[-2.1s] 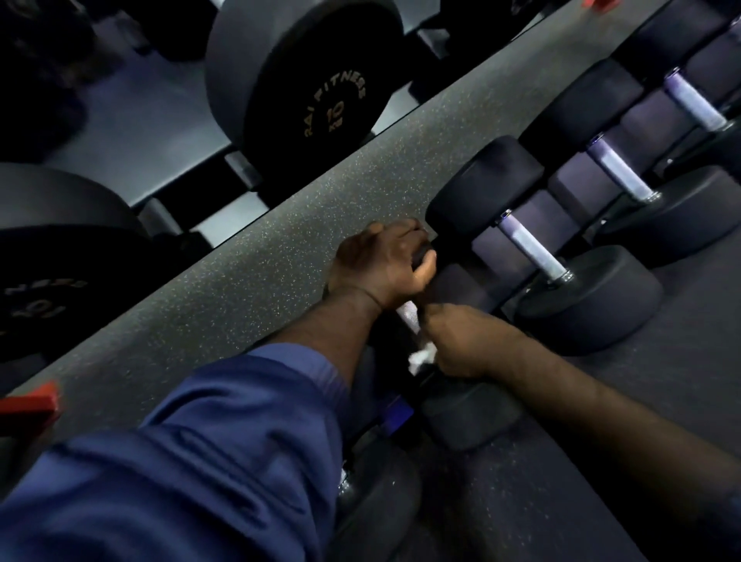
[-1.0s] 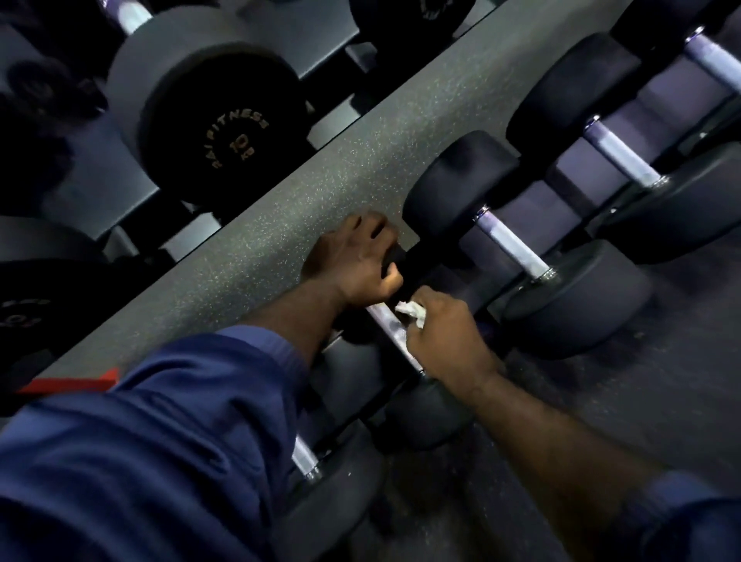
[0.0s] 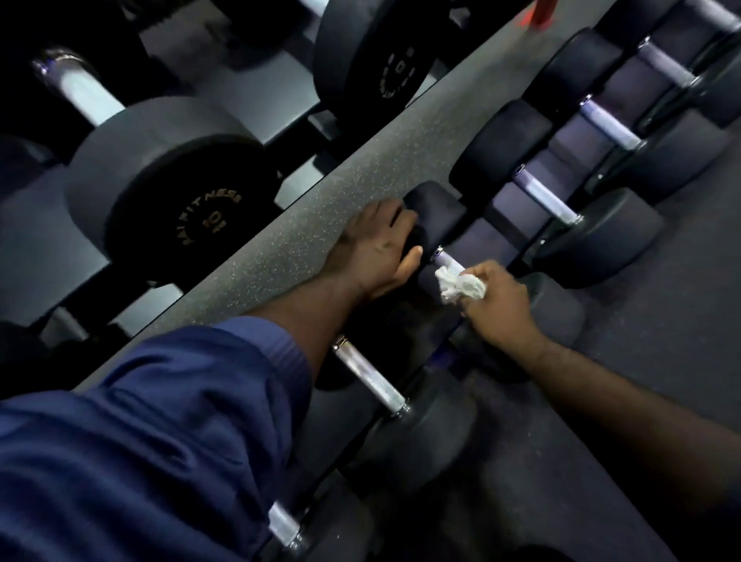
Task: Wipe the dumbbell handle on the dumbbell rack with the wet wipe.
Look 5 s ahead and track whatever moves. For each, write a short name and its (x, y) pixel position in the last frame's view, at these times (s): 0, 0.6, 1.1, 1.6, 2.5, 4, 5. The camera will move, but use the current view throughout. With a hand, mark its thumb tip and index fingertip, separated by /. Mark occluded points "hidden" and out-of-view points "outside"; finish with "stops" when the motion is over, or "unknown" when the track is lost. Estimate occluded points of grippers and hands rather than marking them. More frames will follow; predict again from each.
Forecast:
white wet wipe: (459, 285) (454, 245) (454, 242) (463, 241) (460, 241) (424, 278) (461, 244)
left hand: (415, 249)/(404, 225) (443, 196)/(444, 186) stops
right hand: (458, 297)/(464, 279) (452, 255)/(449, 260) (451, 255)/(463, 265) (468, 234)/(456, 246) (434, 266)/(431, 267) (427, 285)/(424, 277) (443, 261)/(454, 269)

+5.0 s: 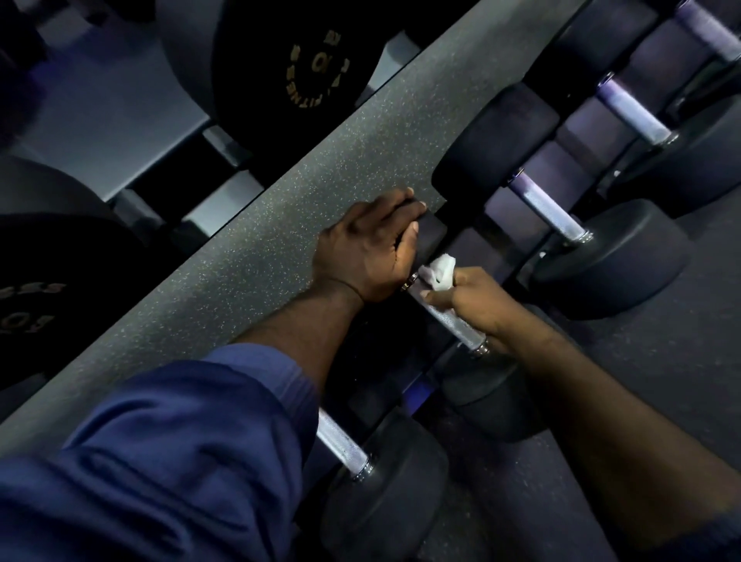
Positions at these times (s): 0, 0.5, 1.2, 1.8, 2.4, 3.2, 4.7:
white wet wipe: (439, 272) (419, 290) (477, 336) (479, 324) (483, 327) (446, 369) (468, 332)
left hand: (413, 223)/(421, 201) (413, 225)/(420, 202) (420, 237)/(418, 209) (439, 239)/(442, 216) (438, 238)/(444, 217) (443, 238)/(447, 218) (436, 240)/(442, 219)
right hand: (415, 295)/(430, 301) (412, 291)/(435, 306) (486, 327)/(497, 322) (510, 320)/(496, 303) (494, 315)/(492, 320) (438, 356)/(438, 329) (480, 322)/(472, 330)

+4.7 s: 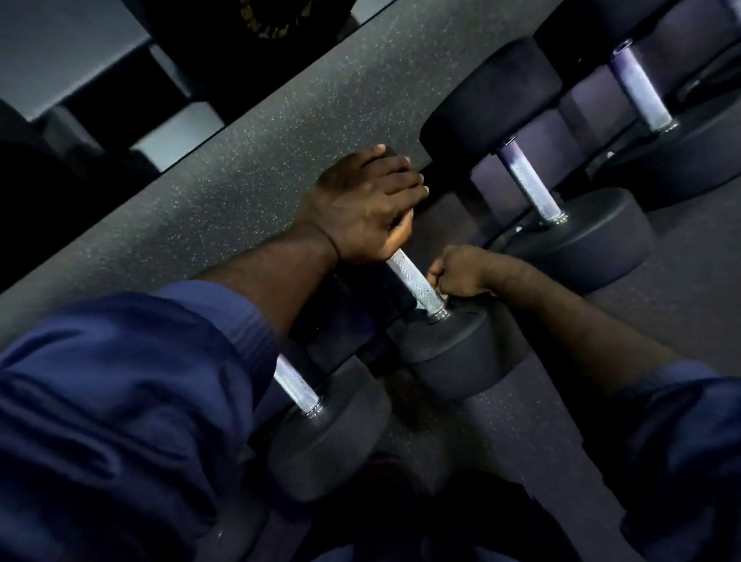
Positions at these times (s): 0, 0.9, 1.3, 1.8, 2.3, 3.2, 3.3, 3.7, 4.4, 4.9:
white wet wipe: (431, 297) (379, 277) (377, 280) (397, 289) (412, 322) (419, 317) (402, 295) (429, 290) (432, 281) (435, 275)
right hand: (443, 289)/(435, 295) (389, 280)/(387, 269) (401, 279)/(392, 275) (406, 295)/(398, 277) (424, 309)/(416, 287) (438, 299)/(433, 287) (416, 268)/(421, 260) (439, 270)/(442, 268) (400, 248)/(410, 261) (436, 276)/(417, 270)

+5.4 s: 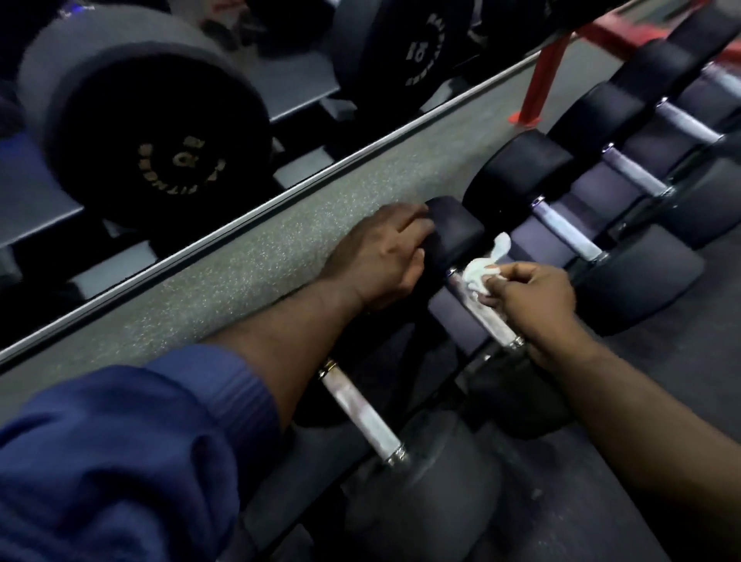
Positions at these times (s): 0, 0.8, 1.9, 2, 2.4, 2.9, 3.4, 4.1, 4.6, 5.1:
white wet wipe: (484, 269) (476, 251) (469, 255) (467, 258) (455, 274) (466, 284) (490, 319) (468, 296) (512, 325) (506, 351)
left hand: (418, 255)/(422, 229) (450, 216)/(458, 204) (451, 223)/(456, 208) (450, 224)/(455, 210) (451, 226)/(456, 209) (467, 229)/(456, 215) (463, 233)/(453, 215) (465, 233)/(454, 215) (466, 232)/(457, 222) (465, 241)/(465, 224)
right hand: (485, 281)/(483, 281) (463, 273)/(465, 288) (461, 279)/(458, 286) (463, 283)/(460, 287) (459, 285)/(463, 280) (470, 292)/(487, 297) (499, 317)/(504, 309) (480, 300)/(491, 292) (524, 321)/(519, 330) (498, 327)/(514, 318)

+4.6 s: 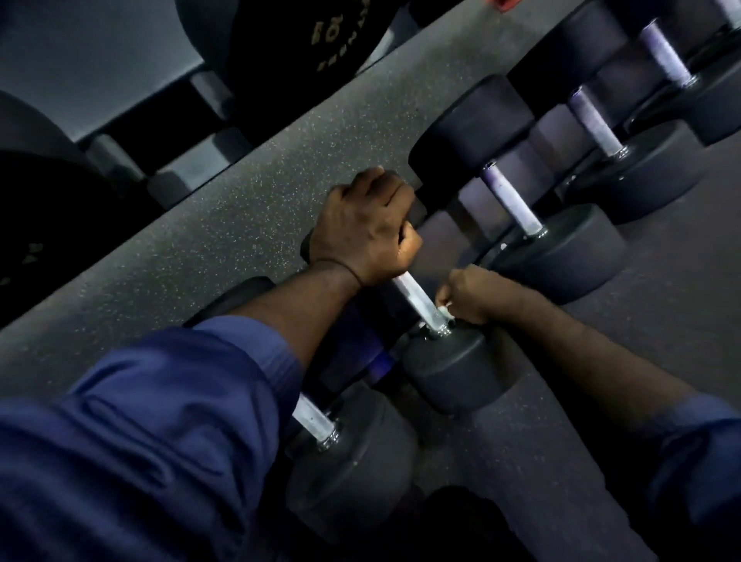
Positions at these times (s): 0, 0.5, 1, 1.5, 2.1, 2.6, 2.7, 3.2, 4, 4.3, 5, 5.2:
white wet wipe: (445, 312) (435, 341) (410, 353) (426, 326) (437, 273) (409, 304) (412, 310) (421, 283) (425, 338) (435, 328) (521, 159) (504, 162)
left hand: (404, 226)/(396, 208) (403, 235)/(406, 209) (404, 232)/(410, 206) (402, 229)/(410, 204) (400, 223)/(411, 208) (401, 221)/(411, 205) (401, 222)/(411, 205) (403, 224)/(409, 205) (405, 228)/(409, 210) (428, 224)/(411, 219) (522, 115)/(527, 95) (519, 115)/(527, 95)
right hand: (456, 311)/(450, 315) (430, 323)/(447, 305) (394, 320)/(392, 315) (433, 326)/(422, 318) (457, 274)/(440, 272) (419, 287)/(417, 302) (422, 292)/(425, 304) (431, 280)/(424, 277) (426, 332)/(424, 319) (447, 330)/(447, 324) (520, 151)/(520, 164) (508, 170)/(501, 173)

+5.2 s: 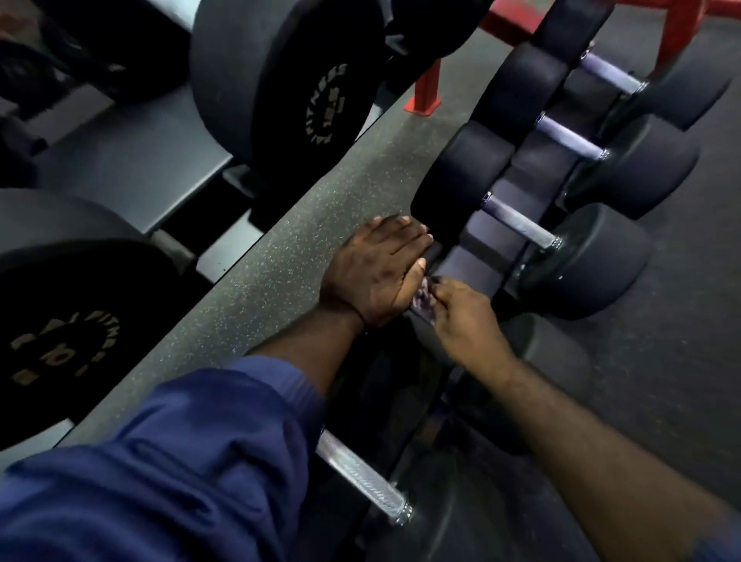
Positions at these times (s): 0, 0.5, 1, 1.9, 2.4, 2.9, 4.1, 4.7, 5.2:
white wet wipe: (425, 294) (424, 290) (426, 287) (424, 288) (427, 300) (416, 316) (432, 314) (483, 347) (480, 350)
left hand: (417, 257)/(423, 231) (417, 258)/(422, 231) (417, 259)/(421, 231) (418, 262)/(422, 230) (417, 263)/(420, 232) (415, 263)/(420, 232) (425, 262)/(426, 233) (444, 293)/(451, 268) (452, 304)/(428, 278)
right hand: (431, 302)/(426, 304) (433, 299)/(432, 306) (426, 306)/(433, 310) (432, 297)/(438, 287) (430, 290)/(432, 296) (425, 302)/(416, 300) (437, 318)/(463, 314) (497, 347)/(493, 325) (502, 335)/(497, 337)

